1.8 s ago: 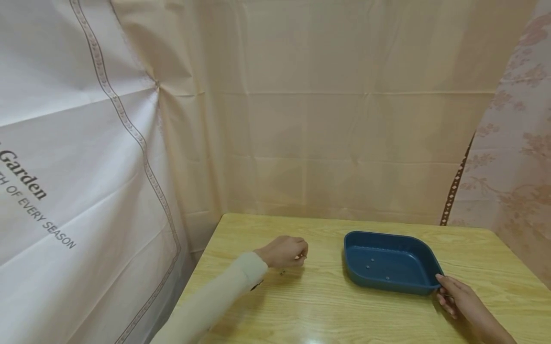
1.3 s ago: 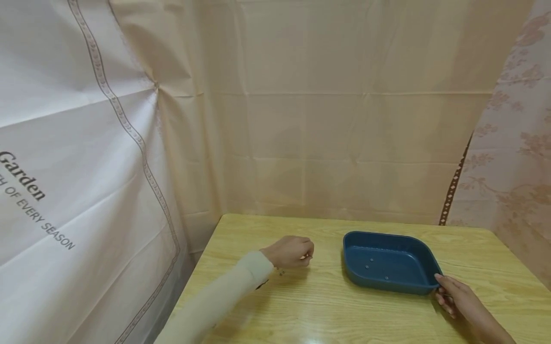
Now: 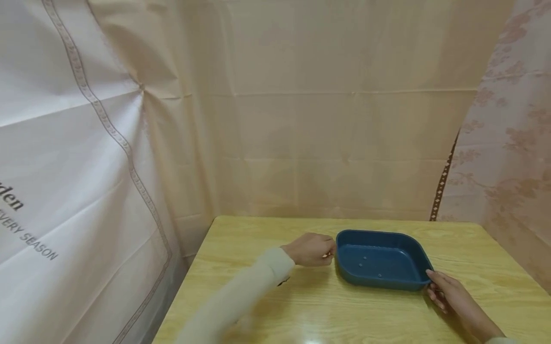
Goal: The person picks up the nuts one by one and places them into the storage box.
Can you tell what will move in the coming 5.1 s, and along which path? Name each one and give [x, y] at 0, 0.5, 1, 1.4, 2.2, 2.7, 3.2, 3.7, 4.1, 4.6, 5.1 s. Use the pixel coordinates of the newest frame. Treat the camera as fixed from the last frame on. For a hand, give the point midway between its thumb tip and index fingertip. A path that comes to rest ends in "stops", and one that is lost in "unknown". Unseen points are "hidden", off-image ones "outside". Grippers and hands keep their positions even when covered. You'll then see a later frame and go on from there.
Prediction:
small silver metal nut: [328, 254] hidden hidden hidden [360, 272] stops
left hand: [331, 256] [345, 258] [352, 262] [355, 263] [345, 262] [312, 265] [281, 264] [268, 265] [272, 269] stops

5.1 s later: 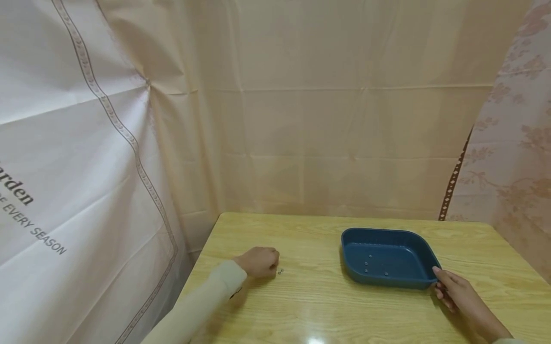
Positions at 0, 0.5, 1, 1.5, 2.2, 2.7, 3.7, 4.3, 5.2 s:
small silver metal nut: [275, 267] hidden hidden hidden hidden hidden hidden hidden [288, 257]
left hand: [275, 268] [274, 266] [273, 267] [272, 268] [274, 266] [273, 267] [281, 262] [287, 260] [292, 259]

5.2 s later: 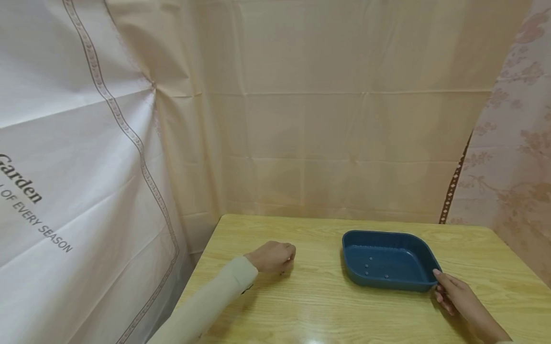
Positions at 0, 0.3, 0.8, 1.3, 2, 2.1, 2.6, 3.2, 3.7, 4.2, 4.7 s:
small silver metal nut: [289, 258] [292, 258] [298, 256] [305, 255] [316, 255] [318, 254] [324, 254] [329, 255] hidden hidden hidden
left hand: [293, 261] [295, 261] [301, 260] [307, 258] [320, 256] [321, 256] [327, 256] [332, 255] [344, 257] [364, 262] [373, 264]

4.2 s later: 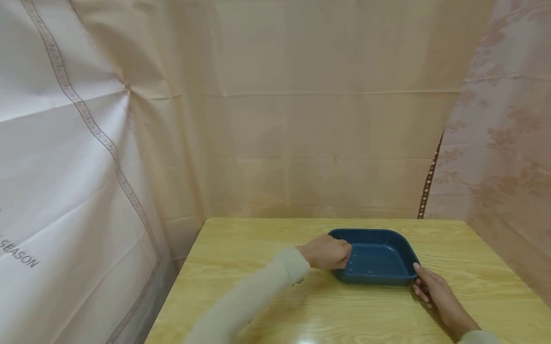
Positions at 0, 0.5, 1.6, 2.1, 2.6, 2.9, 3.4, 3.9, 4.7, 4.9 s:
left hand: [347, 259] [356, 261] [344, 260] [316, 259] [287, 270] [274, 272] [267, 282] [268, 283] [267, 277] [268, 276]

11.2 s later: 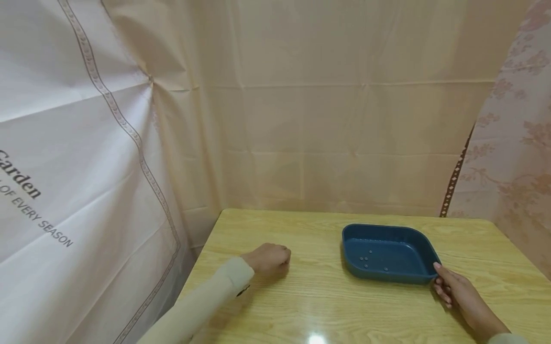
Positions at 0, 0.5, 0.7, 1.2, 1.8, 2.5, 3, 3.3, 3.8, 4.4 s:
small silver metal nut: [285, 262] [291, 257] [293, 256] [304, 252] [318, 249] [336, 247] hidden hidden hidden hidden
left hand: [287, 264] [293, 261] [296, 259] [307, 254] [322, 252] [340, 251] [349, 249] [358, 251] [369, 251] [374, 255]

